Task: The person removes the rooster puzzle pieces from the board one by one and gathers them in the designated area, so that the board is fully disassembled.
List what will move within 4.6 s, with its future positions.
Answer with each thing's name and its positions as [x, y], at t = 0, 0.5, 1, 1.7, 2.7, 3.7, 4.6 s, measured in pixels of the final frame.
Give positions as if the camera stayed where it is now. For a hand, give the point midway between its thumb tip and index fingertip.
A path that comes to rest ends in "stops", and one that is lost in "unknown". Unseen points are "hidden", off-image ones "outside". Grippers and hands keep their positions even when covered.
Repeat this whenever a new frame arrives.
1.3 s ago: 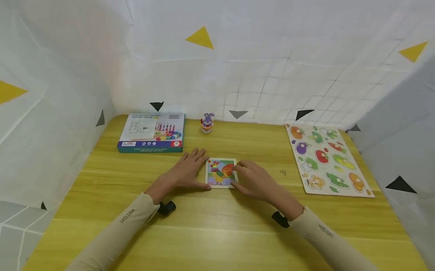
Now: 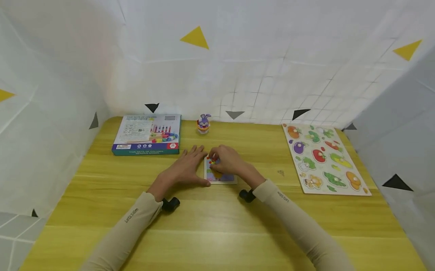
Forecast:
rooster head puzzle piece: [211, 161] [212, 160] [212, 160] [213, 158] [213, 159] [235, 157] [242, 157]
right hand: [214, 163] [214, 162] [213, 161] [214, 161] [216, 159] [237, 159] [244, 159]

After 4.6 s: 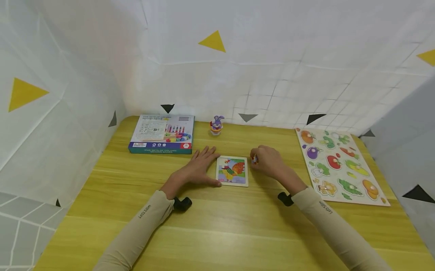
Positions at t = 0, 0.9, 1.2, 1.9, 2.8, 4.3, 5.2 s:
right hand: [256, 161] [255, 162] [256, 161] [254, 159] [242, 159] [232, 164] [232, 163]

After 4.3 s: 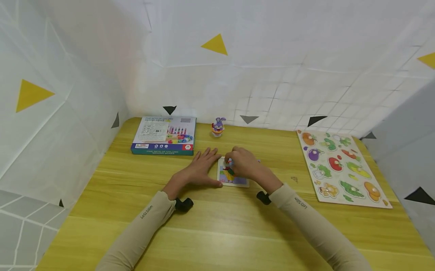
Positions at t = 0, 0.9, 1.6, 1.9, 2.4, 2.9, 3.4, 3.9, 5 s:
blue sky puzzle piece: [230, 163] [230, 163] [232, 162] [238, 161] [248, 160] [255, 162] [263, 163] [268, 164] [268, 164]
right hand: [234, 166] [233, 164] [235, 164] [240, 163] [251, 162] [257, 163] [265, 164] [269, 165] [270, 166]

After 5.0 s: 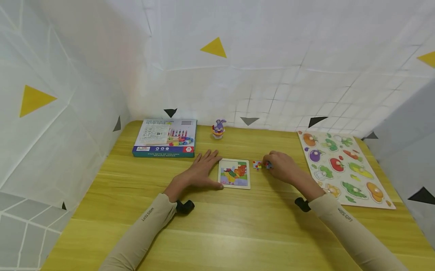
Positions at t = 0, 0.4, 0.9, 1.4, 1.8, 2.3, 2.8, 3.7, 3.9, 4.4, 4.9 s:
right hand: [271, 167] [271, 166] [265, 164] [256, 165] [250, 167] [245, 169] [243, 169] [244, 170] [244, 170] [246, 168] [251, 166]

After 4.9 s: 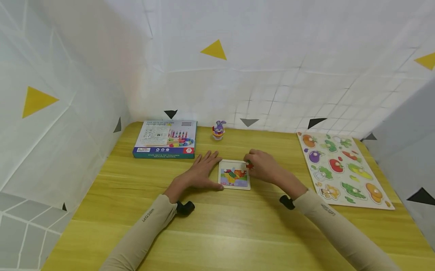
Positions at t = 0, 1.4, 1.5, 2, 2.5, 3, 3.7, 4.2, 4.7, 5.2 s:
orange and green rooster tail puzzle piece: [249, 166] [267, 167] [270, 167] [278, 167] [281, 168] stops
right hand: [251, 167] [270, 169] [272, 169] [280, 170] [284, 171] [285, 170] [282, 169] [274, 167] [265, 168] [253, 169]

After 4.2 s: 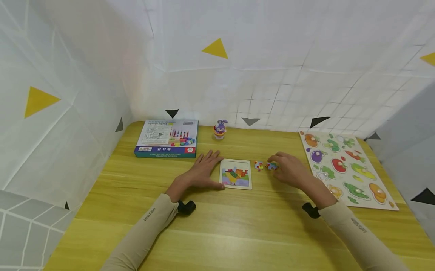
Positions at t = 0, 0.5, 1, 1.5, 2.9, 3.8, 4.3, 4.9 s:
right hand: [276, 167] [266, 167] [254, 169] [244, 171] [230, 173] stops

